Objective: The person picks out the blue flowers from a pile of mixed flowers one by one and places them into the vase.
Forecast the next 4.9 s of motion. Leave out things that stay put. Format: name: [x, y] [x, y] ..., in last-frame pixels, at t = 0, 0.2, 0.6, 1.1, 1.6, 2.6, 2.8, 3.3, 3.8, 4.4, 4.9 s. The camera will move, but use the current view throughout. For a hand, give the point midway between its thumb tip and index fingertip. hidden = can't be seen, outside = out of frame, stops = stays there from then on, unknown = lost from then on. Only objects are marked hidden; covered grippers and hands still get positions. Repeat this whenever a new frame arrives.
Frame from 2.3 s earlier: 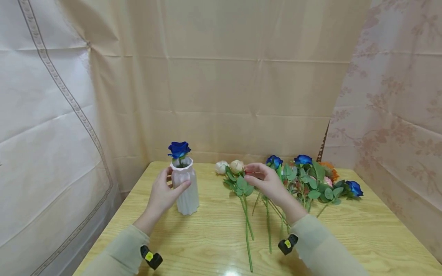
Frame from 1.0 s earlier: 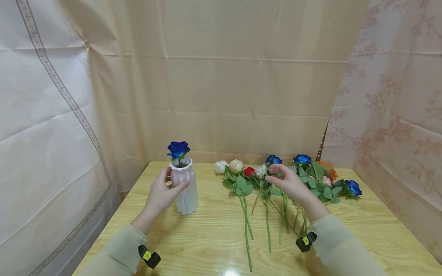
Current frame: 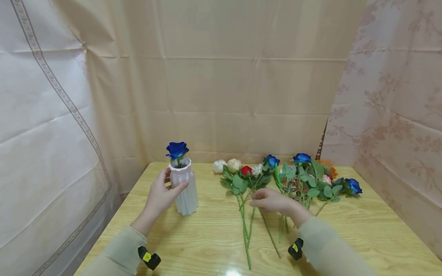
red rose with leafy stem: [256, 194] [249, 194] [246, 195] [247, 195] [247, 195] [248, 192] stops
right hand: [252, 200] [245, 201] [245, 199] [269, 190] [272, 189] [246, 204] [251, 202] [255, 188] [255, 160] [253, 159] [254, 169]

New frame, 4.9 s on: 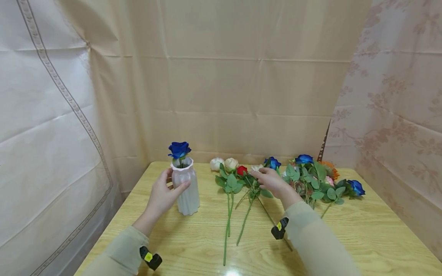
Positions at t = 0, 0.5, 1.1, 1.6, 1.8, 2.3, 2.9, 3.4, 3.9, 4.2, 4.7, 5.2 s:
blue rose with leafy stem: [271, 166] [271, 166] [271, 166] [267, 170] [268, 170] [269, 172] [269, 172] [268, 173] [267, 171] [265, 168] [259, 160] [262, 155]
right hand: [256, 169] [253, 177] [252, 180] [252, 188] [256, 187] [260, 189] [260, 190] [260, 192] [262, 188] [260, 184] [257, 177] [260, 172]

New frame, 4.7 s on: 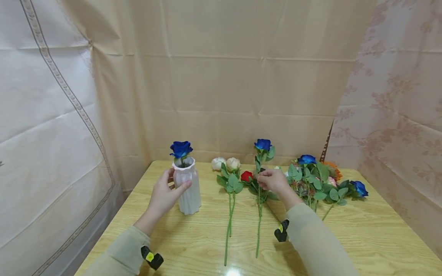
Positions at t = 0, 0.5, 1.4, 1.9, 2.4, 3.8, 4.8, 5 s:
blue rose with leafy stem: [262, 161] [265, 155] [268, 149] [275, 150] [271, 149] [279, 147] stops
left hand: [185, 174] [185, 174] [185, 175] [185, 175] [185, 175] [181, 174] [188, 157] [197, 153]
right hand: [258, 177] [261, 172] [266, 166] [267, 167] [269, 166] [272, 165] stops

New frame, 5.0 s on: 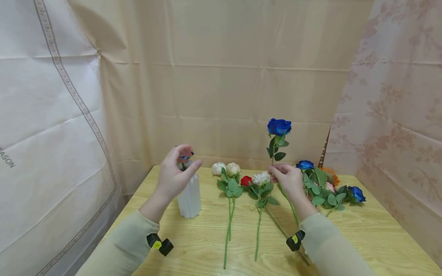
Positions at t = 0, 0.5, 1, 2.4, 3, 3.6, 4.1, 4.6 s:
blue rose with leafy stem: [275, 150] [266, 153] [261, 156] [248, 159] [244, 160] [241, 161] stops
left hand: [198, 155] [216, 153] [227, 158] [244, 166] [245, 168] [244, 169] stops
right hand: [270, 167] [262, 171] [257, 175] [245, 179] [241, 181] [238, 183] [239, 183] [242, 182]

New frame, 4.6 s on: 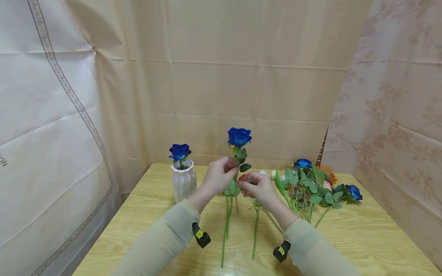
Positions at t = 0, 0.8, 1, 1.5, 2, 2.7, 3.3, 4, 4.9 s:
blue rose with leafy stem: [238, 159] [227, 155] [225, 153] [218, 147] [208, 139] [194, 132] [187, 123] [177, 109] [176, 120]
left hand: [239, 167] [228, 163] [225, 161] [219, 155] [210, 147] [197, 139] [190, 130] [180, 118] [178, 126]
right hand: [240, 181] [248, 175] [249, 173] [250, 167] [250, 162] [246, 158] [243, 154] [243, 149] [229, 153]

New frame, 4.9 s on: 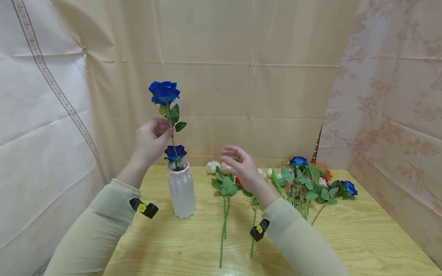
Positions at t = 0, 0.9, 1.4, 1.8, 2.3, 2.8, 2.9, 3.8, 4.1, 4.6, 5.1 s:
blue rose with leafy stem: [170, 121] [174, 138] [177, 147] [185, 155] [190, 163] stops
left hand: [172, 127] [176, 144] [178, 154] [182, 161] [182, 164] [176, 159] [175, 158] [168, 163] [170, 168] [174, 172] [177, 173]
right hand: [224, 153] [219, 163] [217, 168] [217, 170] [217, 171] [218, 168] [219, 167] [231, 166] [235, 167] [247, 162] [261, 159]

